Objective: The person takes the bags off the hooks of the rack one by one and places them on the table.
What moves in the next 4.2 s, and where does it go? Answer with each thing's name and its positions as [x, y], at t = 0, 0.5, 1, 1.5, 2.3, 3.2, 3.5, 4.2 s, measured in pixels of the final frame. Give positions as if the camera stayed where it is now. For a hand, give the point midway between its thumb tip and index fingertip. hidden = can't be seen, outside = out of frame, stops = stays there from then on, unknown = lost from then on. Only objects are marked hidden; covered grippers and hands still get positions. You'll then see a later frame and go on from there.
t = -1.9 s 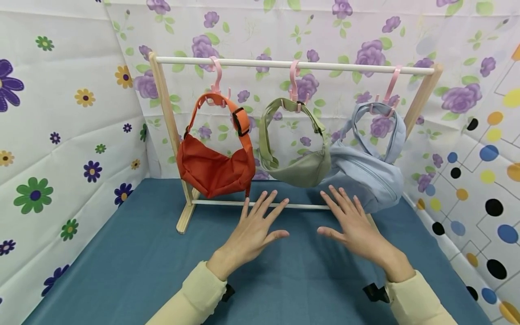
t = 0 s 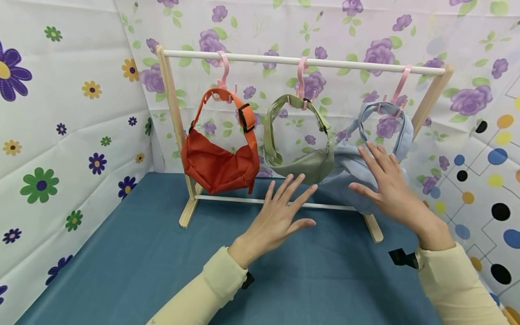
left hand: [311, 204] [319, 203] [323, 207] unknown
right hand: [349, 167] [361, 153] [373, 137] [379, 122] [389, 94] [390, 81] [385, 80] [391, 75]

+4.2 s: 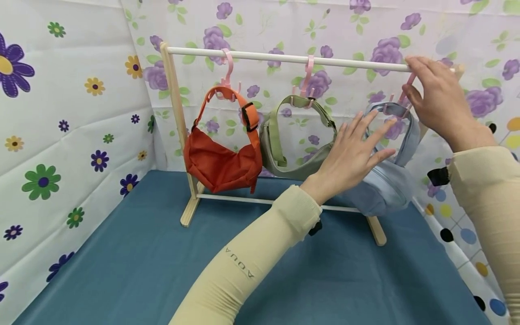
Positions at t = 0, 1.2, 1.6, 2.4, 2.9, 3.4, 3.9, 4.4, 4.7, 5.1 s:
light blue bag: [377, 178] [377, 178] [377, 178] [382, 177] [387, 174] [383, 180] [372, 189] stops
left hand: [387, 135] [378, 113] [375, 110] [373, 112] [381, 106] [381, 115] [376, 121] [374, 119] [372, 115] [370, 114]
right hand: [399, 75] [398, 75] [399, 75] [399, 74] [399, 74] [400, 75] [406, 77] [422, 111] [418, 140] [406, 159]

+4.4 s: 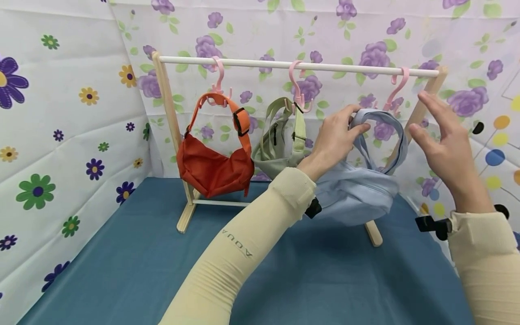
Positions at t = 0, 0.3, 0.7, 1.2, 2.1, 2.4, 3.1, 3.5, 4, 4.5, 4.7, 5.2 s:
light blue bag: [357, 188] [357, 186] [357, 186] [356, 187] [370, 195] [377, 195] [388, 211] [392, 226] [391, 246] [398, 261] [398, 265] [402, 270]
left hand: [362, 121] [361, 117] [358, 116] [356, 116] [347, 144] [352, 159] [361, 184] [362, 198] [361, 213] [364, 226] [363, 230] [364, 236]
right hand: [407, 112] [406, 140] [395, 159] [379, 173] [399, 166] [403, 166] [407, 177] [403, 186] [398, 202] [396, 216] [394, 219] [392, 228]

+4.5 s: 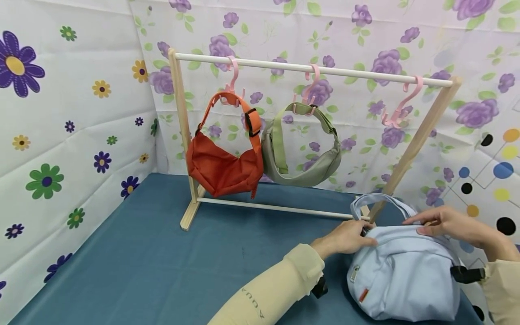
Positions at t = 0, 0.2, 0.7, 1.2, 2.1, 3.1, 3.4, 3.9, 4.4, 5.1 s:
light blue bag: [404, 268] [405, 272] [408, 277] [411, 281] [414, 284] [415, 290] stops
left hand: [370, 232] [369, 236] [369, 241] [370, 247] [369, 247] [353, 233] [345, 224] [338, 213] [334, 200] [328, 174]
right hand: [402, 223] [400, 226] [398, 235] [396, 241] [395, 243] [384, 225] [372, 220] [365, 214] [359, 200] [352, 191]

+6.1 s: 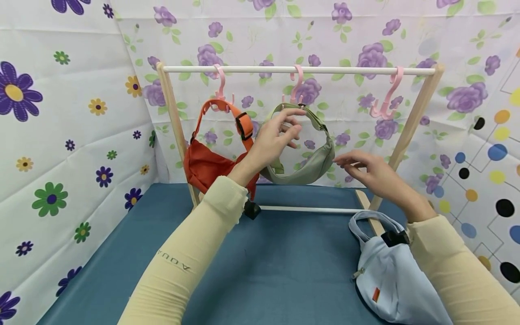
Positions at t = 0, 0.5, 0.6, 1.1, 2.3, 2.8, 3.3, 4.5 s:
left hand: [300, 121] [290, 94] [289, 91] [289, 80] [303, 72] [302, 76] stops
right hand: [333, 164] [327, 156] [326, 156] [327, 144] [314, 123] [310, 118] [305, 111] [302, 99]

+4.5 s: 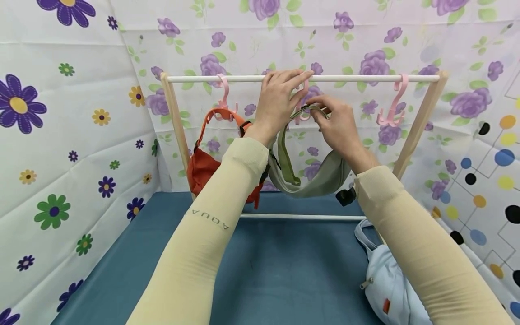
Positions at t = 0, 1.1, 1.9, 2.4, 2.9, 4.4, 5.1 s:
sage green shoulder bag: [309, 176] [314, 186] [318, 188] [318, 192] [316, 198] [301, 222] [309, 245]
left hand: [308, 84] [306, 84] [293, 130] [291, 148] [285, 157] [268, 163] [263, 194]
right hand: [305, 107] [308, 120] [312, 124] [310, 128] [309, 133] [328, 188] [331, 203]

